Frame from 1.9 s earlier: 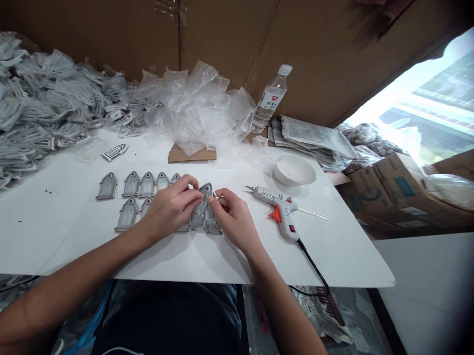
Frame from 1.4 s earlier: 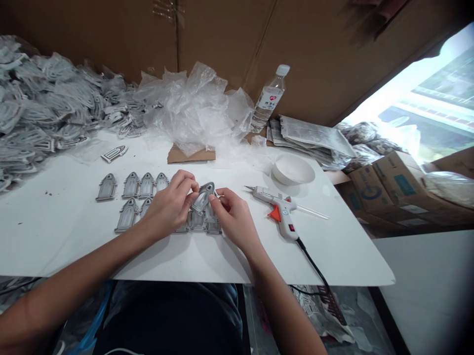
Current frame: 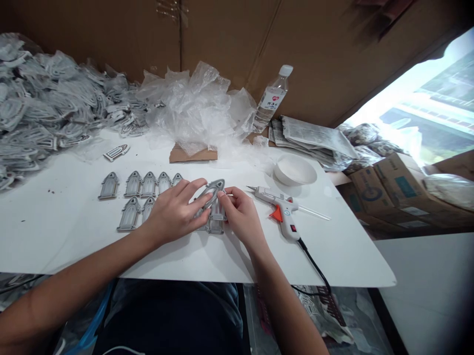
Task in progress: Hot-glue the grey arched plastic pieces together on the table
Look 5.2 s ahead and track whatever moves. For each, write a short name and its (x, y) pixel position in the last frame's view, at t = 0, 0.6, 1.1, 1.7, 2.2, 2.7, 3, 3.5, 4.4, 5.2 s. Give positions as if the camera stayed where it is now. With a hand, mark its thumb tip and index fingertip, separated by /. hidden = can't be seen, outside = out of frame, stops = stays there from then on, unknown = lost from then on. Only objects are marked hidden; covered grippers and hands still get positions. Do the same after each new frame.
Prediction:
left hand: (207, 204)/(212, 194) (204, 199)/(207, 195) (202, 194)/(205, 198) (197, 190)/(200, 192) (200, 193)/(202, 196) (195, 186)/(199, 185) (207, 203)/(199, 193) (204, 195)/(198, 197) (204, 202)/(193, 199) (200, 193)/(196, 202)
right hand: (218, 191)/(218, 198) (216, 193)/(217, 201) (210, 195)/(214, 202) (213, 194)/(213, 200) (211, 195)/(212, 202) (212, 194)/(214, 201) (211, 195)/(214, 203) stops

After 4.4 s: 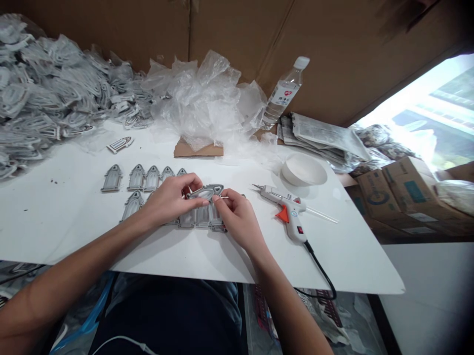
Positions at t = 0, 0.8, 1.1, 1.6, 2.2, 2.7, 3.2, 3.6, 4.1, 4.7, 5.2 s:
grey arched plastic piece: (207, 193) (209, 195) (210, 193) (215, 187) (216, 186) (216, 186) (216, 188) (216, 187) (223, 182) (240, 211) (241, 210)
grey arched plastic piece: hidden hidden hidden hidden hidden hidden hidden hidden (227, 204) (260, 225) (268, 220)
left hand: (209, 199)/(198, 195) (206, 190)/(201, 198) (207, 190)/(206, 187) (207, 197)/(213, 194) (198, 183)/(201, 187) (203, 191)/(209, 190) (200, 189)/(208, 192) (203, 189)/(206, 195) (177, 159)/(178, 162) (92, 170)/(87, 167) (130, 222)/(140, 191)
right hand: (213, 195)/(217, 203) (213, 195)/(217, 203) (216, 194)/(219, 203) (220, 191)/(224, 203) (220, 191)/(225, 204) (220, 190)/(224, 203) (218, 193)/(225, 204) (218, 192)/(223, 204) (230, 185)/(232, 198) (252, 209)/(257, 218) (259, 207)/(266, 216)

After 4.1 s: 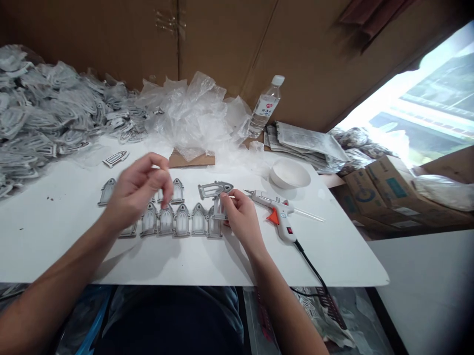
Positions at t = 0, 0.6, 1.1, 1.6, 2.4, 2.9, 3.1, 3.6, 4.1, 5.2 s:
grey arched plastic piece: (216, 189) (233, 216) (234, 215) (234, 212) (229, 214) (231, 213) (225, 220) (212, 221) (212, 217) (198, 216)
grey arched plastic piece: (220, 210) (252, 228) (259, 223) (237, 205) hidden hidden hidden hidden hidden hidden
grey arched plastic piece: (129, 229) (129, 229) (124, 224) (126, 228) (125, 224) (124, 225) (142, 228) (142, 231) (98, 197) (127, 191)
left hand: (171, 172)/(171, 174) (91, 185)/(86, 182) (128, 233)/(137, 202) (146, 235)/(154, 208) (132, 235)/(140, 200) (132, 235)/(141, 202) (148, 236)/(159, 205) (150, 238)/(156, 217) (116, 204)/(114, 184) (135, 202)/(145, 182)
right hand: (221, 191)/(225, 204) (244, 213)/(249, 221) (250, 211)/(257, 219) (238, 198)/(238, 200) (227, 237)/(218, 203) (235, 229)/(225, 215) (229, 232)/(219, 218) (216, 237)/(199, 209) (211, 233)/(201, 205) (196, 235)/(195, 213)

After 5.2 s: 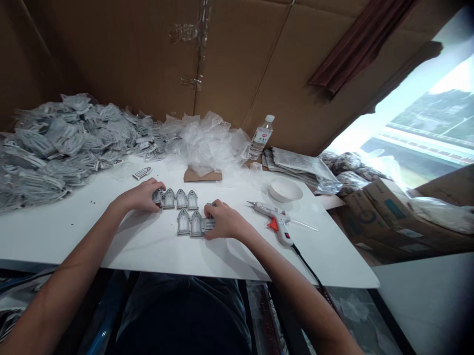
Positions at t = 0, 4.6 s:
grey arched plastic piece: (158, 197) (180, 195)
left hand: (159, 208)/(165, 193) (185, 206)/(189, 186)
right hand: (209, 237)/(207, 219) (252, 193)/(250, 183)

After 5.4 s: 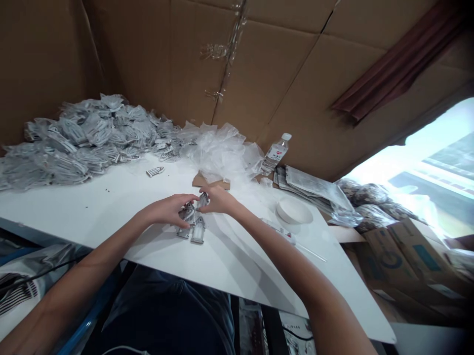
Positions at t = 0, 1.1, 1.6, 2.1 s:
grey arched plastic piece: (204, 200) (199, 230) (198, 229) (195, 225)
right hand: (202, 209)/(200, 196) (196, 245)/(197, 224) (189, 221)/(190, 221) (182, 218)/(188, 219)

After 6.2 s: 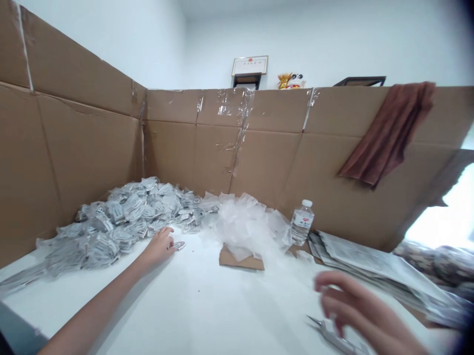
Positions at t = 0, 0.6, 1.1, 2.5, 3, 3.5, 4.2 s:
grey arched open frame piece: (177, 246) (190, 291) (206, 284) hidden hidden hidden (200, 286)
clear bag of grey pieces: hidden hidden hidden (154, 183) (156, 186) (170, 180) (207, 256)
left hand: (177, 244)/(178, 236) (183, 283)/(184, 291) (179, 262)/(180, 264) unknown

